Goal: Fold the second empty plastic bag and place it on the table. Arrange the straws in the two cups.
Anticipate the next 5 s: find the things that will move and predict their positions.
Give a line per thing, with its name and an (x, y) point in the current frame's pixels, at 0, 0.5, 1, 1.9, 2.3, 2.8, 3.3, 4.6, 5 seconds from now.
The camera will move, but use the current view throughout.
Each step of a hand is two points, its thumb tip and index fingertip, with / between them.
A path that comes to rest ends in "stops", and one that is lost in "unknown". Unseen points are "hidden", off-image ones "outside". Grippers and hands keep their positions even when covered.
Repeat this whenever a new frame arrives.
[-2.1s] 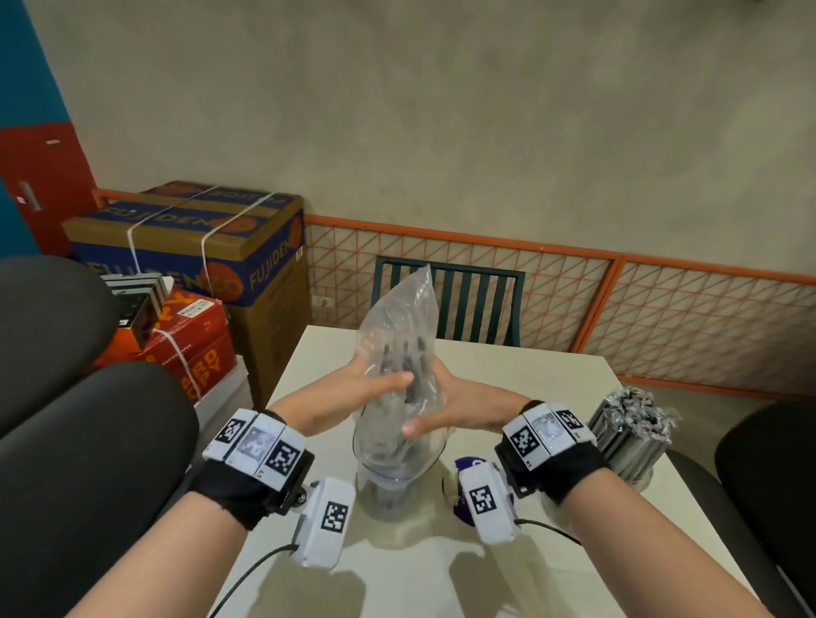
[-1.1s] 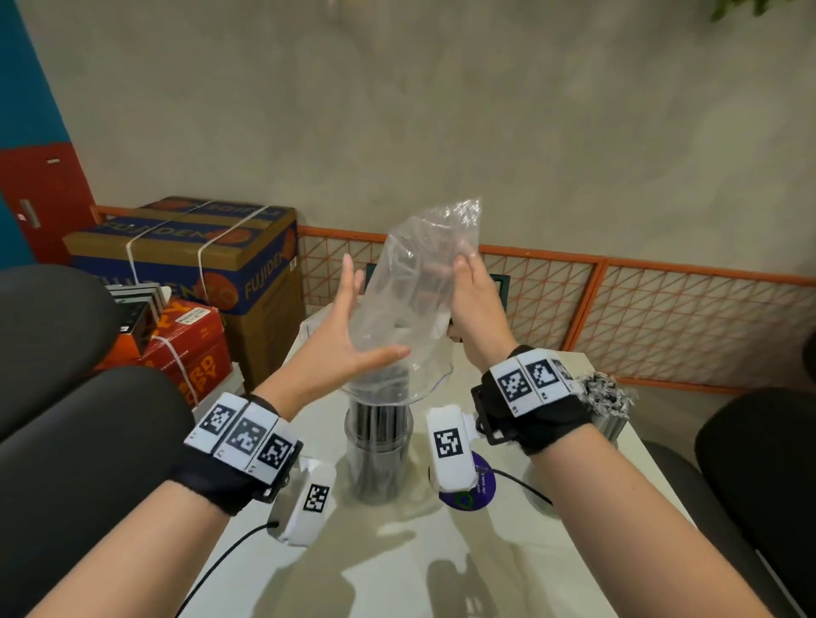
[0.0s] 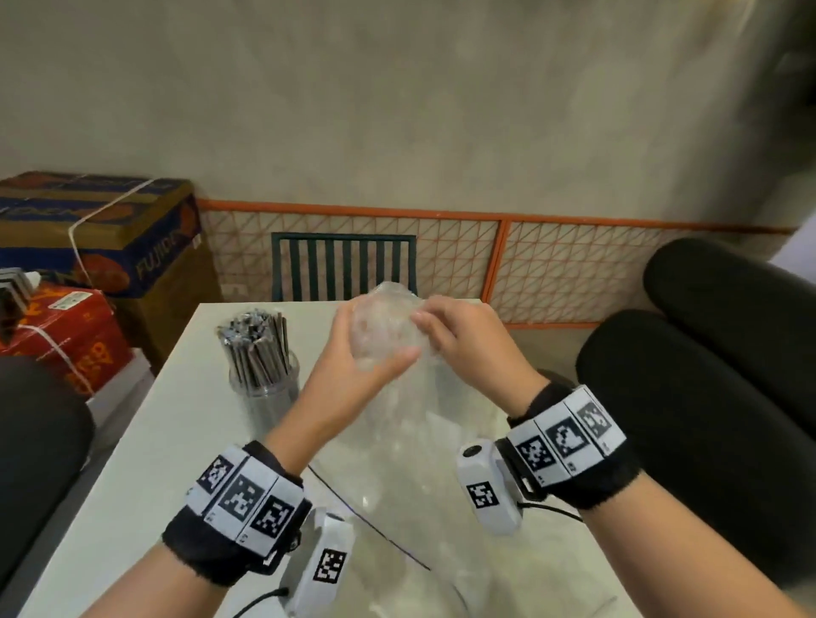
clear plastic zip bag: (402, 420) (463, 456) (492, 457) (496, 532) (478, 543) (487, 510) stops
bundle of wrapped black straws: (455, 349) (455, 349) (455, 349) (455, 349) (455, 349) (455, 349) (455, 329) (452, 336) (449, 347)
left hand: (416, 341)/(385, 302) (419, 405)/(425, 407) (402, 397)/(397, 410) (457, 541)/(466, 444) (444, 614)/(459, 503) (426, 354)/(415, 325) (463, 322)/(452, 285) (460, 333)/(450, 289) (457, 358)/(442, 310)
right hand: (409, 313)/(416, 333) (477, 331)/(479, 313) (567, 435)/(565, 460) (497, 568)/(497, 465) (508, 612)/(483, 503) (480, 381)/(498, 352) (458, 336)/(468, 304) (454, 332)/(468, 295) (435, 368)/(466, 320)

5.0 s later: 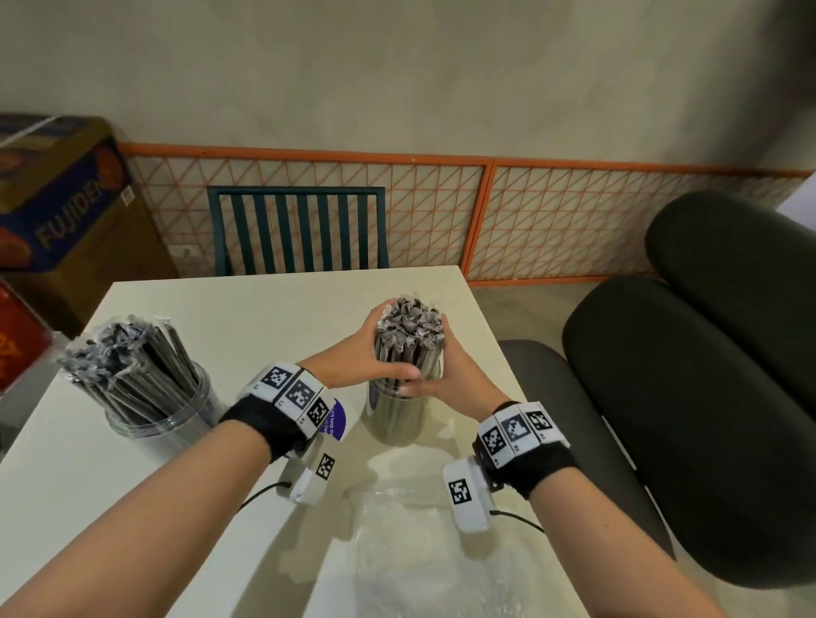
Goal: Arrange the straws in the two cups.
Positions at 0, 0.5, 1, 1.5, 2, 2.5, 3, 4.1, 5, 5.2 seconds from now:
left hand: (416, 373)/(400, 303) (409, 378)/(389, 298) (404, 376)/(385, 306) (357, 396)/(342, 362) (95, 451)/(81, 423) (156, 390)/(168, 339) (144, 411)/(162, 343) (159, 394)/(163, 334) (154, 414)/(142, 309) (109, 407)/(104, 303)
right hand: (387, 388)/(432, 313) (393, 391)/(429, 306) (402, 385)/(432, 309) (419, 434)/(427, 402) (159, 422)/(210, 346) (141, 385)/(172, 333) (137, 436)/(161, 356) (115, 426)/(167, 334) (112, 412)/(157, 337) (127, 415)/(200, 326)

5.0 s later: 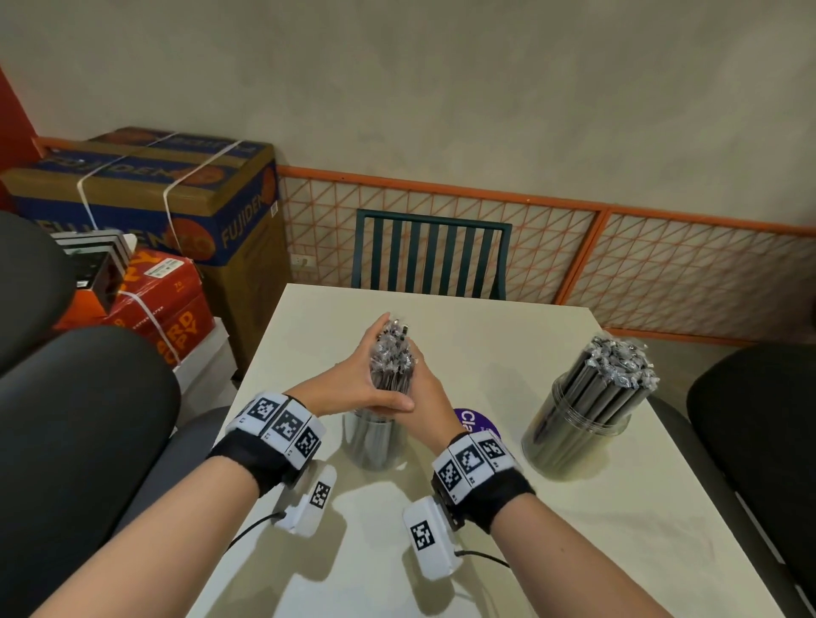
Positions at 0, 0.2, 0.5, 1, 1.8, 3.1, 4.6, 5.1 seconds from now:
bundle of wrapped black straws: (389, 376) (385, 379) (385, 378) (379, 384) (378, 390) (378, 400) stops
left hand: (412, 406)/(391, 314) (393, 393)/(363, 305) (401, 392)/(388, 319) (384, 384)/(395, 327) (384, 414)/(391, 348) (393, 417)/(391, 363) (389, 420)/(388, 361) (380, 414)/(374, 349)
right hand: (366, 398)/(394, 339) (382, 402)/(426, 335) (361, 411)/(414, 339) (389, 392)/(407, 328) (377, 423)/(382, 341) (383, 413)/(386, 365) (381, 418)/(386, 360) (393, 422)/(398, 348)

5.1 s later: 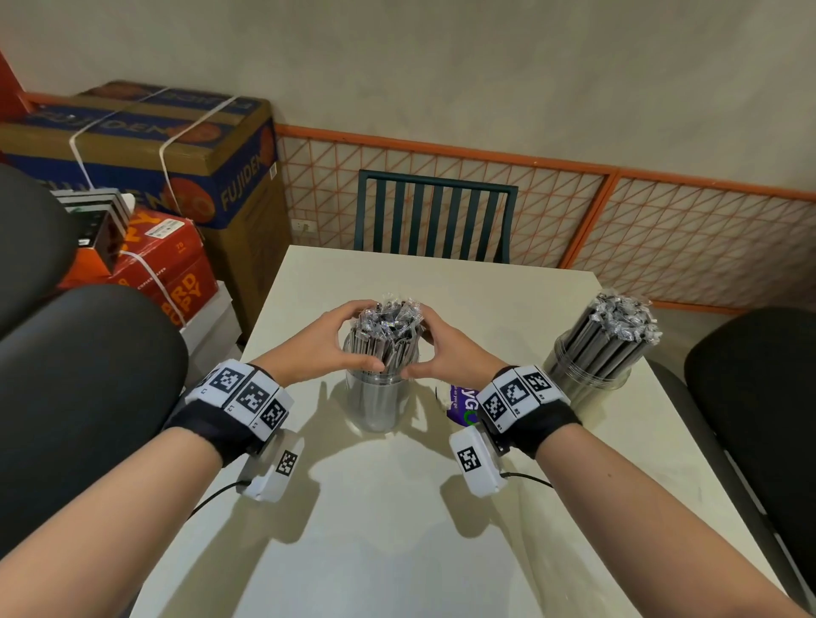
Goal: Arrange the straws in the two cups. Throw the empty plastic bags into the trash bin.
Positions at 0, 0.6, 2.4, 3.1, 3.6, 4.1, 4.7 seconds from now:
clear plastic zip bag: hidden outside (673, 590) (675, 597) (652, 544) (670, 519) (711, 543)
left hand: (386, 365)/(380, 304) (355, 407)/(333, 391) (581, 519)/(619, 567) (630, 537)/(640, 536) (628, 550)/(636, 501) (645, 491)/(624, 469) (667, 487)/(649, 467)
right hand: (398, 374)/(403, 304) (502, 376)/(492, 345) (748, 545)/(709, 531) (730, 588)/(701, 542) (688, 584)/(675, 497) (733, 549)/(688, 510) (742, 537)/(681, 477)

